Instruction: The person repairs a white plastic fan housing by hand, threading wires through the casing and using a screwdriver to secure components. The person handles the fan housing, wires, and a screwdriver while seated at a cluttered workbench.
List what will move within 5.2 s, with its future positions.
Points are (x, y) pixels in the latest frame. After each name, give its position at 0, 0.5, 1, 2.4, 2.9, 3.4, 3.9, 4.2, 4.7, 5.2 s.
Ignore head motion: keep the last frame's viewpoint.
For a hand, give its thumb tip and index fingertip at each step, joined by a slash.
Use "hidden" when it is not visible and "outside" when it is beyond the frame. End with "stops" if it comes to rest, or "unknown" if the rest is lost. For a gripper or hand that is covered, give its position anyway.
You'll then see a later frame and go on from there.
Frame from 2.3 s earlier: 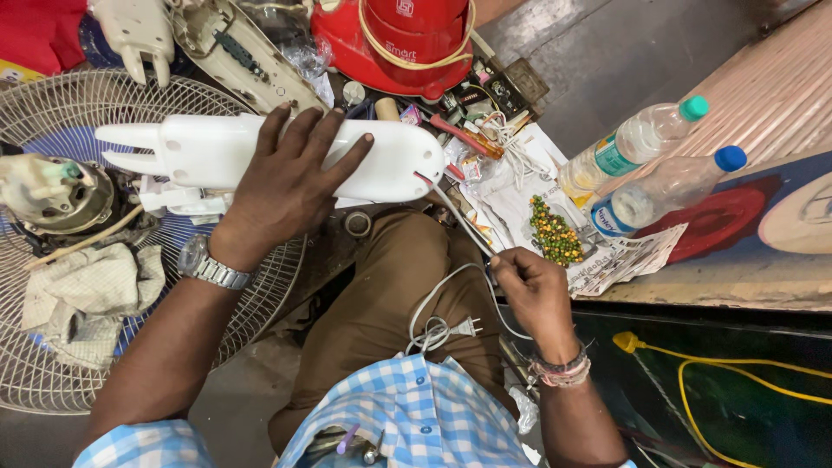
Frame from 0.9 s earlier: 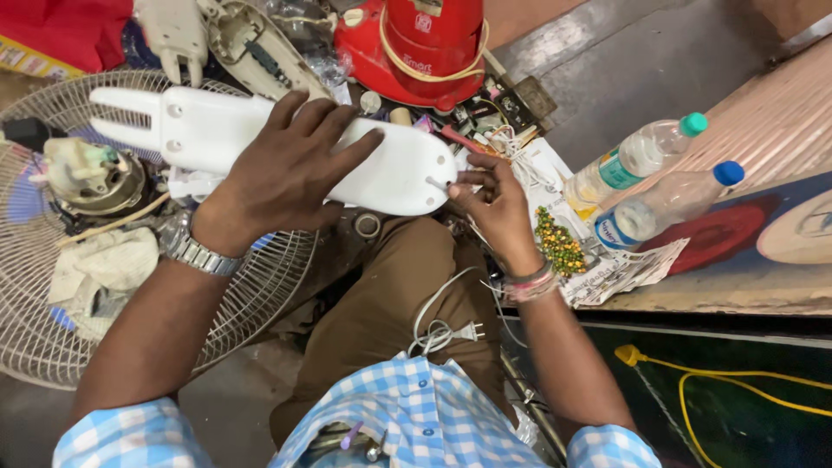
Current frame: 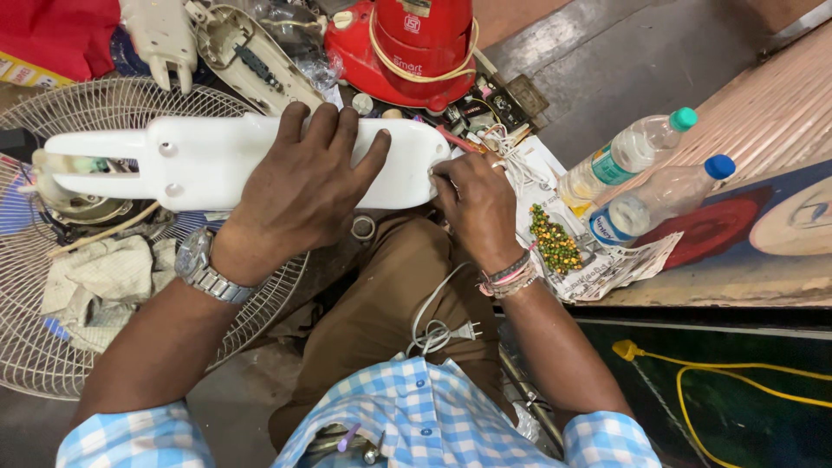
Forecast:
white plastic fan housing cover: (254, 162) (253, 173) (262, 165) (298, 66) (295, 145) (308, 146) (306, 149) (306, 149) (306, 149) (276, 141)
grey power cord with plug: (442, 289) (451, 283) (438, 299) (583, 271) (535, 259) (507, 260) (502, 227) (502, 232) stops
left hand: (346, 189)/(381, 127) (342, 213)/(387, 142) (324, 229)/(386, 145) (284, 196)/(282, 189) (267, 282)/(268, 264) (290, 305)/(311, 285) (301, 275)/(307, 256) (318, 249)/(318, 237) (342, 224)/(360, 225) (355, 229)/(357, 236)
right hand: (435, 181)/(441, 171) (430, 199)/(445, 152) (400, 255)/(414, 153) (401, 230)/(430, 124) (378, 229)/(384, 152) (388, 238)/(404, 171) (349, 248)/(343, 213) (336, 251)/(332, 231) (378, 206)/(365, 204) (364, 198)/(355, 173)

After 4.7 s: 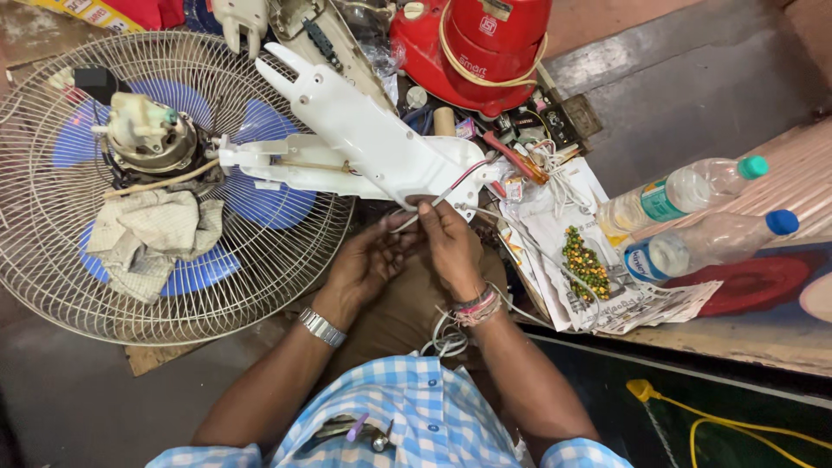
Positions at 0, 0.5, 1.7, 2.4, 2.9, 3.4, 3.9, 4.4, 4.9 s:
white plastic fan housing cover: (367, 133) (347, 126) (364, 126) (396, 146) stops
left hand: (384, 217)/(401, 221) (395, 224)/(396, 231) (379, 229)/(373, 223) (378, 228)/(370, 227) (376, 231)/(367, 227) (379, 244)/(376, 232) (377, 229)/(374, 224) (381, 228)/(378, 225) (385, 226)/(382, 225)
right hand: (424, 205)/(410, 200) (411, 195)/(406, 168) (397, 216)/(389, 201) (377, 235)/(364, 249) (387, 251)/(399, 238) (400, 237)/(396, 219) (386, 241)/(390, 230) (380, 238)/(370, 248) (383, 231)/(376, 245)

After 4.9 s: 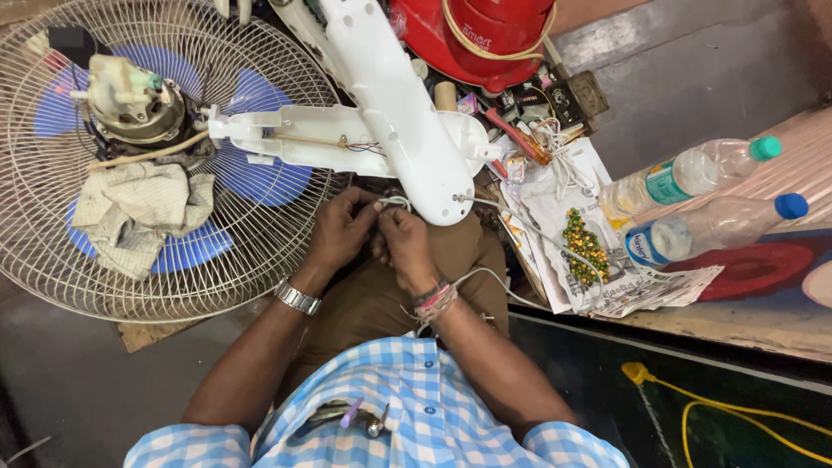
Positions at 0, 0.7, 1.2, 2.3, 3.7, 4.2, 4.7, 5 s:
white plastic fan housing cover: (397, 104) (397, 104) (397, 104) (412, 106) (421, 105) stops
left hand: (381, 203)/(379, 202) (381, 208)/(378, 199) (383, 209)/(370, 212) (366, 248)/(354, 242) (340, 296)/(344, 286) (347, 267)/(344, 261) (385, 239)/(373, 214) (385, 235)/(375, 221)
right hand: (379, 209)/(372, 223) (388, 228)/(384, 245) (376, 262)/(394, 264) (409, 233)/(387, 208) (363, 254)/(360, 247) (391, 232)/(383, 221) stops

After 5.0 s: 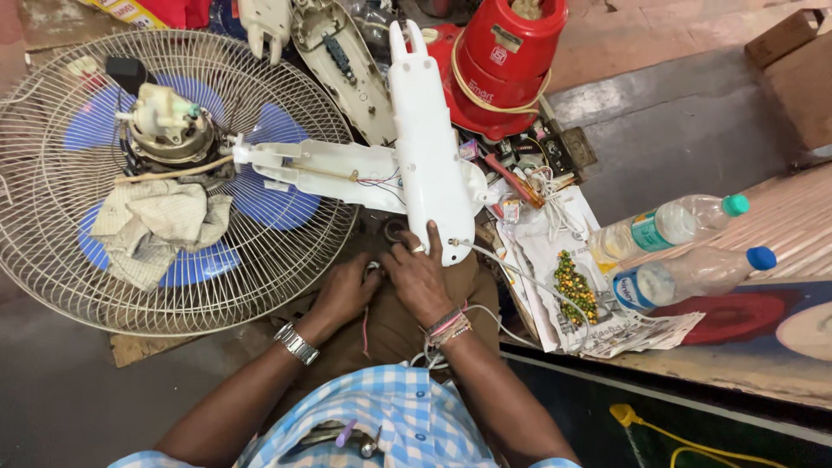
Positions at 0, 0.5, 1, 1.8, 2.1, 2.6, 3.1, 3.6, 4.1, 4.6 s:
white plastic fan housing cover: (429, 146) (430, 148) (434, 149) (434, 149) (434, 151) (423, 140) (372, 105) (382, 115) (379, 137) (376, 127)
grey power cord with plug: (530, 279) (524, 279) (527, 281) (532, 288) (484, 265) (494, 252) (564, 185) (546, 179) (466, 312) (466, 312)
left hand: (385, 267)/(377, 253) (369, 275)/(365, 268) (357, 285)/(351, 277) (353, 279)/(346, 253) (422, 150)/(368, 95) (420, 98)/(408, 82) (336, 77)/(329, 68) (359, 87)/(350, 80) (362, 135)/(352, 114) (396, 171)/(377, 157)
right hand: (392, 266)/(383, 256) (382, 273)/(368, 246) (373, 281)/(355, 268) (431, 269)/(430, 238) (468, 270)/(481, 254) (492, 256)/(491, 250) (591, 201)/(570, 209) (542, 207)/(577, 182) (467, 224)/(479, 146) (467, 222)/(471, 140)

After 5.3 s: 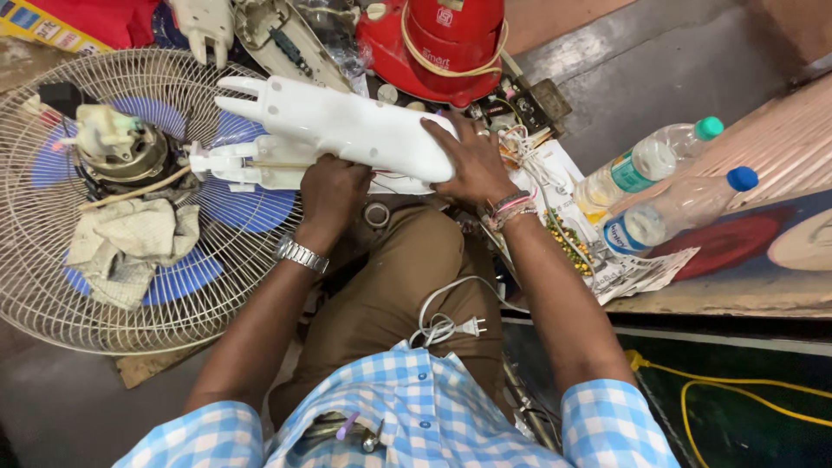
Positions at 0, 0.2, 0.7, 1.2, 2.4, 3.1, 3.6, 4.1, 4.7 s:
white plastic fan housing cover: (341, 127) (339, 128) (329, 154) (330, 162) (266, 154) (285, 184) (296, 196) stops
grey power cord with plug: (462, 279) (462, 279) (462, 279) (462, 279) (484, 187) (493, 203) (510, 218) (501, 211) (503, 212)
left hand: (377, 170)/(372, 168) (374, 172)/(367, 173) (370, 210)/(366, 199) (363, 204)/(359, 199) (277, 159)/(273, 146) (284, 191)/(292, 186) (307, 215)/(314, 198) (294, 193)/(327, 177) (284, 192)/(327, 174)
right hand: (436, 192)/(419, 113) (434, 190)/(420, 113) (436, 193)/(409, 127) (437, 197)/(411, 136) (477, 196)/(476, 182) (465, 197)/(467, 183) (434, 196)/(433, 180) (366, 246)/(381, 176) (367, 265)/(357, 230)

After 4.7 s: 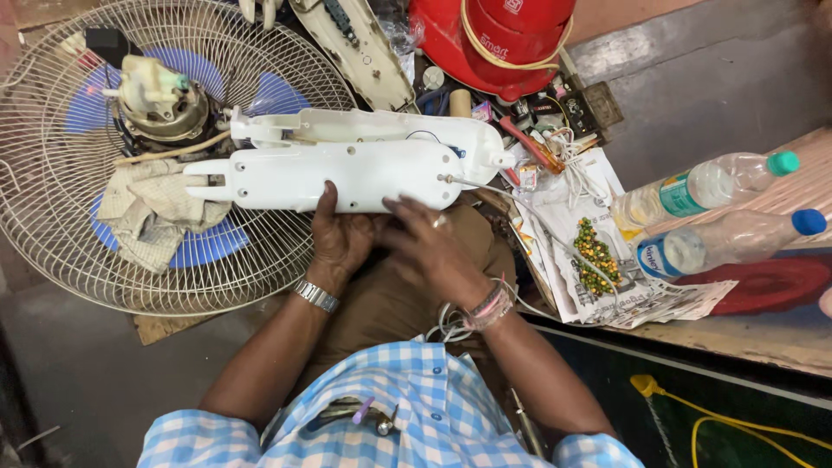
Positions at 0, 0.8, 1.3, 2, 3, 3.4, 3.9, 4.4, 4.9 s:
white plastic fan housing cover: (331, 177) (326, 178) (328, 179) (306, 170) (304, 180) (311, 213) (299, 92) (263, 214) (289, 119)
grey power cord with plug: (539, 221) (535, 217) (555, 240) (549, 229) (541, 231) (522, 241) (445, 267) (422, 305) (434, 307)
left hand: (323, 176)/(366, 161) (324, 168)/(358, 156) (348, 185)/(366, 167) (383, 201)/(376, 190) (405, 213)/(398, 192) (425, 213)/(421, 193) (393, 186)/(384, 157) (386, 218)/(382, 197) (410, 210)/(398, 191)
right hand: (395, 259)/(389, 222) (356, 246)/(360, 169) (477, 199)/(481, 177) (462, 192)/(467, 180) (449, 187)/(454, 177) (447, 184)/(452, 176) (418, 218)/(417, 195) (421, 232)/(410, 205) (440, 242)/(429, 214)

